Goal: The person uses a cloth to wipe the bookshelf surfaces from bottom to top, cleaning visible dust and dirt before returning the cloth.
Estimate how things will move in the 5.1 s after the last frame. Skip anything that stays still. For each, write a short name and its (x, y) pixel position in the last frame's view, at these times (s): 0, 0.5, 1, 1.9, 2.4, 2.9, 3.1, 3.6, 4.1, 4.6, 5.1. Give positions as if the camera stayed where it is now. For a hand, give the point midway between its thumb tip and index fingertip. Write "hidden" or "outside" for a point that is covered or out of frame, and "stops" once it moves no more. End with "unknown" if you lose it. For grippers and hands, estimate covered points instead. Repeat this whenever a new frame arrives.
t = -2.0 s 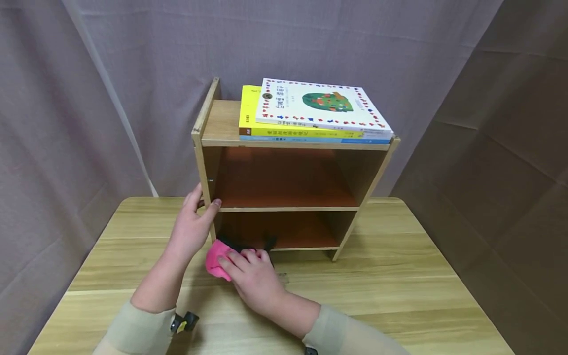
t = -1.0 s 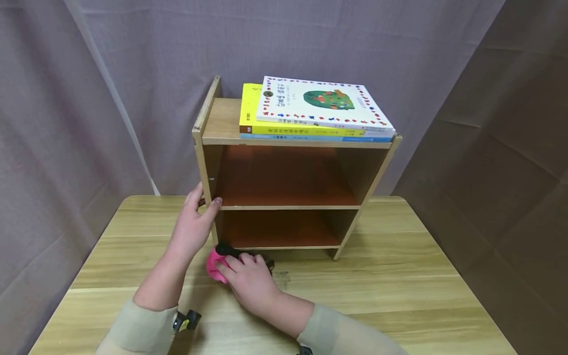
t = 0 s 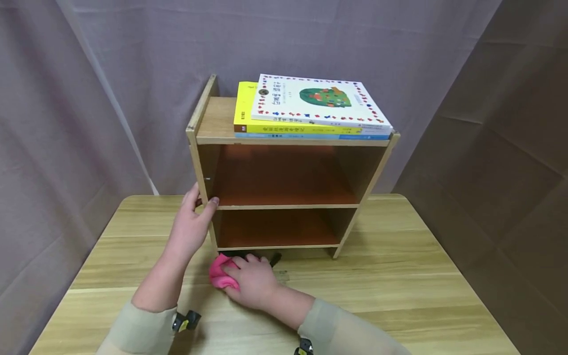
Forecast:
pink cloth with black trim: (225, 270) (228, 271) (228, 276) (242, 281) (255, 278) (269, 263) (280, 249) (303, 223) (309, 219) (312, 215) (314, 220)
right hand: (233, 275) (234, 277) (236, 282) (252, 287) (266, 285) (281, 272) (291, 259) (315, 229) (323, 222) stops

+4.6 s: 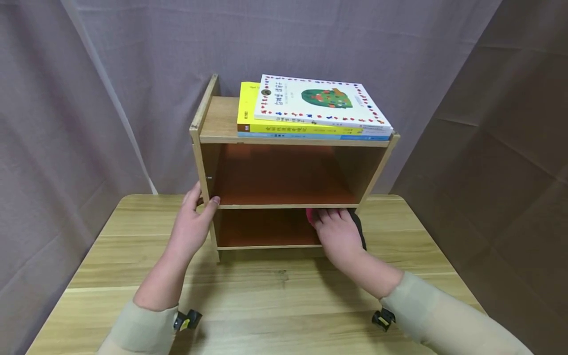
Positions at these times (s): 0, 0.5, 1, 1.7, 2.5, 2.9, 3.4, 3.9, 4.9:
pink cloth with black trim: (311, 215) (314, 220) (309, 220) (310, 218) (305, 219) (304, 220) (300, 220) (304, 223) (302, 226)
right hand: (327, 220) (324, 221) (315, 223) (312, 224) (306, 227) (304, 227) (303, 224) (294, 227) (286, 229)

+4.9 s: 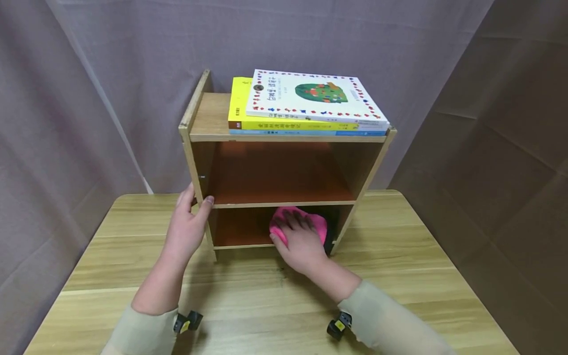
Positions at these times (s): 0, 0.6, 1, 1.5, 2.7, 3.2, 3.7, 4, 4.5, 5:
pink cloth with black trim: (299, 224) (291, 225) (284, 224) (271, 225) (252, 226) (250, 226) (243, 228) (240, 228) (229, 235) (223, 237)
right hand: (283, 227) (272, 229) (264, 229) (252, 231) (238, 226) (238, 219) (232, 217) stops

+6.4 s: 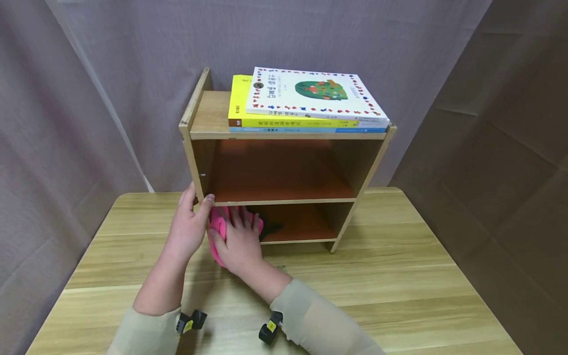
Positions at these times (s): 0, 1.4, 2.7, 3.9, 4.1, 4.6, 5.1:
pink cloth with black trim: (229, 230) (234, 231) (284, 250) (365, 259) (362, 251) (347, 239) (341, 235)
left hand: (222, 185) (221, 183) (195, 133) (204, 113) stops
right hand: (226, 216) (235, 236) (296, 252) (383, 248) (380, 240) (367, 231) (355, 230)

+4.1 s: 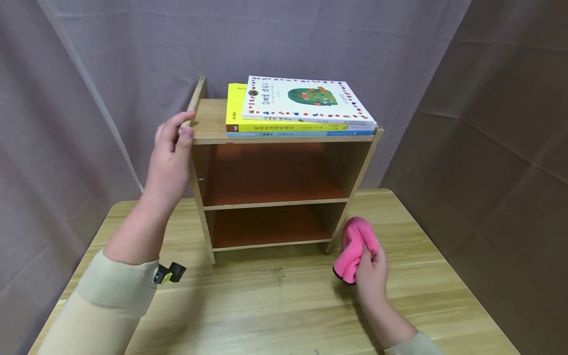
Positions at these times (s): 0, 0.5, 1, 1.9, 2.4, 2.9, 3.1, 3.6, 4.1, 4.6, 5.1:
pink cloth with black trim: (356, 249) (342, 238) (335, 235) (335, 231) (336, 226) (336, 222) (335, 221) (336, 219) (337, 217) (335, 216) (327, 215)
right hand: (372, 238) (360, 230) (348, 229) (354, 220) (353, 216) (355, 215) (351, 216) (345, 218) (327, 219) (323, 220) (312, 223)

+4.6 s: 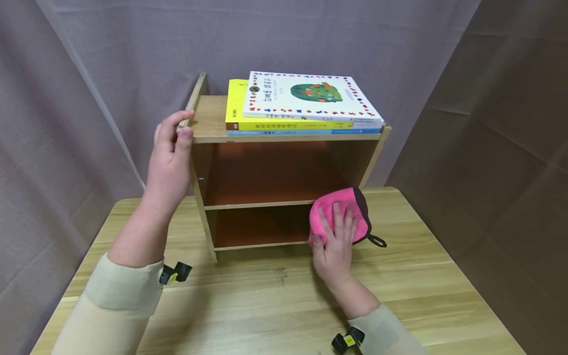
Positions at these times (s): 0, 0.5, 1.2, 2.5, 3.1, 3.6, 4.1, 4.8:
pink cloth with black trim: (339, 217) (331, 216) hidden (292, 211) (278, 212) (262, 212) (249, 213) (237, 214)
right hand: (327, 221) (315, 224) unknown

